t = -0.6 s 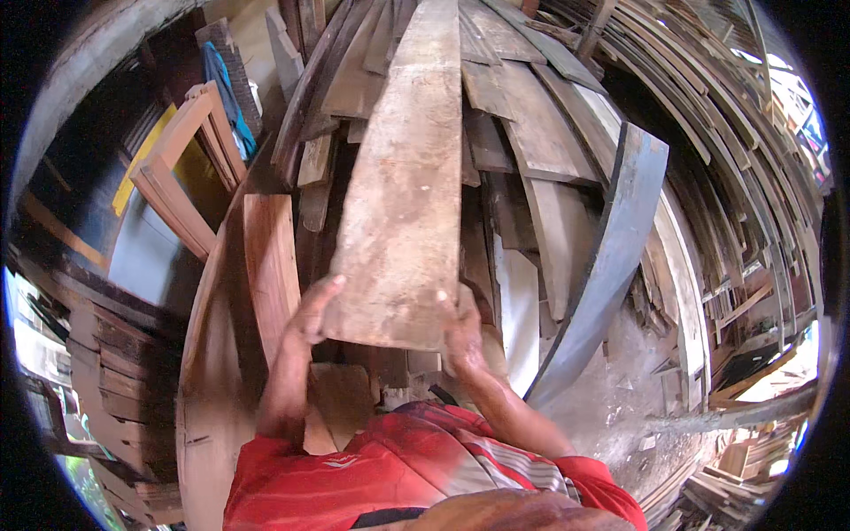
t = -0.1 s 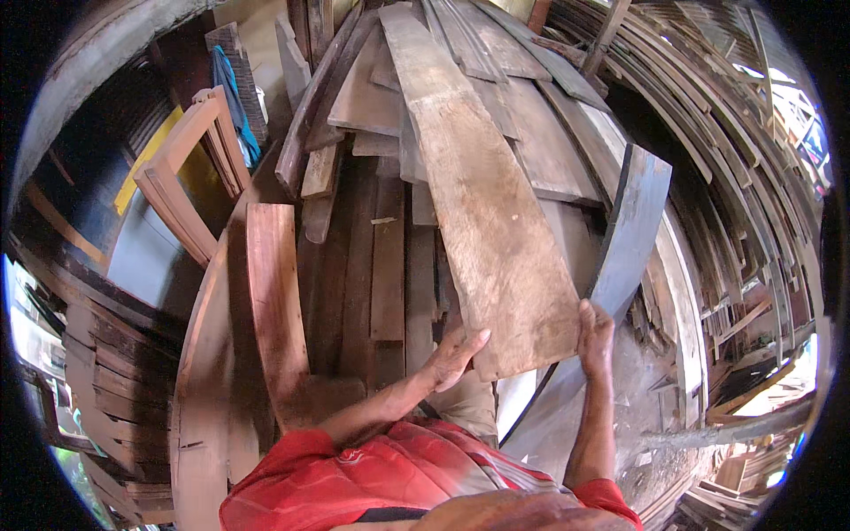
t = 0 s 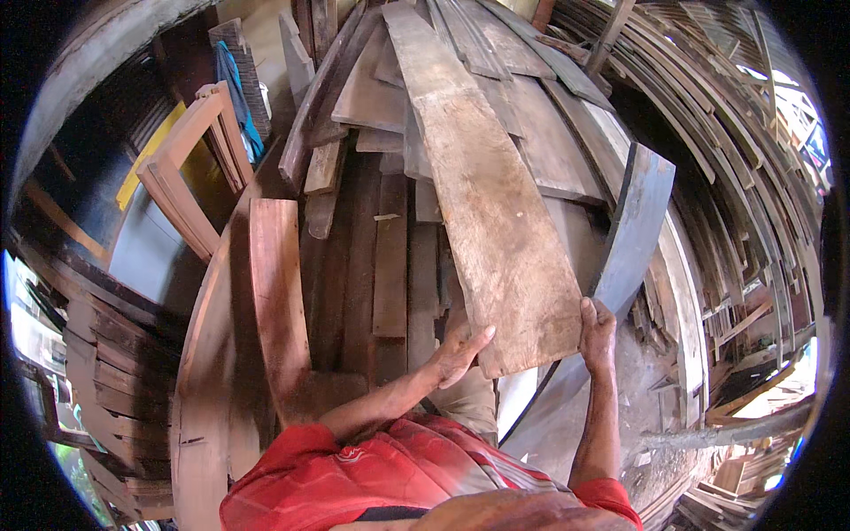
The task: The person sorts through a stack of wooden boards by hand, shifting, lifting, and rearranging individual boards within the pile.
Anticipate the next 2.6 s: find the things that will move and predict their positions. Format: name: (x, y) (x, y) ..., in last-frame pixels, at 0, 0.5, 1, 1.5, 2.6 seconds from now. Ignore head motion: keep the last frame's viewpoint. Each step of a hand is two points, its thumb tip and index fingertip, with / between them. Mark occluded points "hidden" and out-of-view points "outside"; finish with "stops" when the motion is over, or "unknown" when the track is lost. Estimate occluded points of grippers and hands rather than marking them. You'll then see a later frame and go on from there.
long wide light-brown wooden board: (483, 196) (483, 188) (469, 175) (389, 186) hidden
left hand: (491, 332)/(499, 324) (504, 339)/(514, 324) (488, 305)/(495, 287) (388, 336)/(376, 300) (388, 309)/(390, 318)
right hand: (586, 301)/(576, 313) (579, 303)/(581, 289) (571, 248)/(571, 241) (465, 256)/(468, 232) (426, 244)/(433, 232)

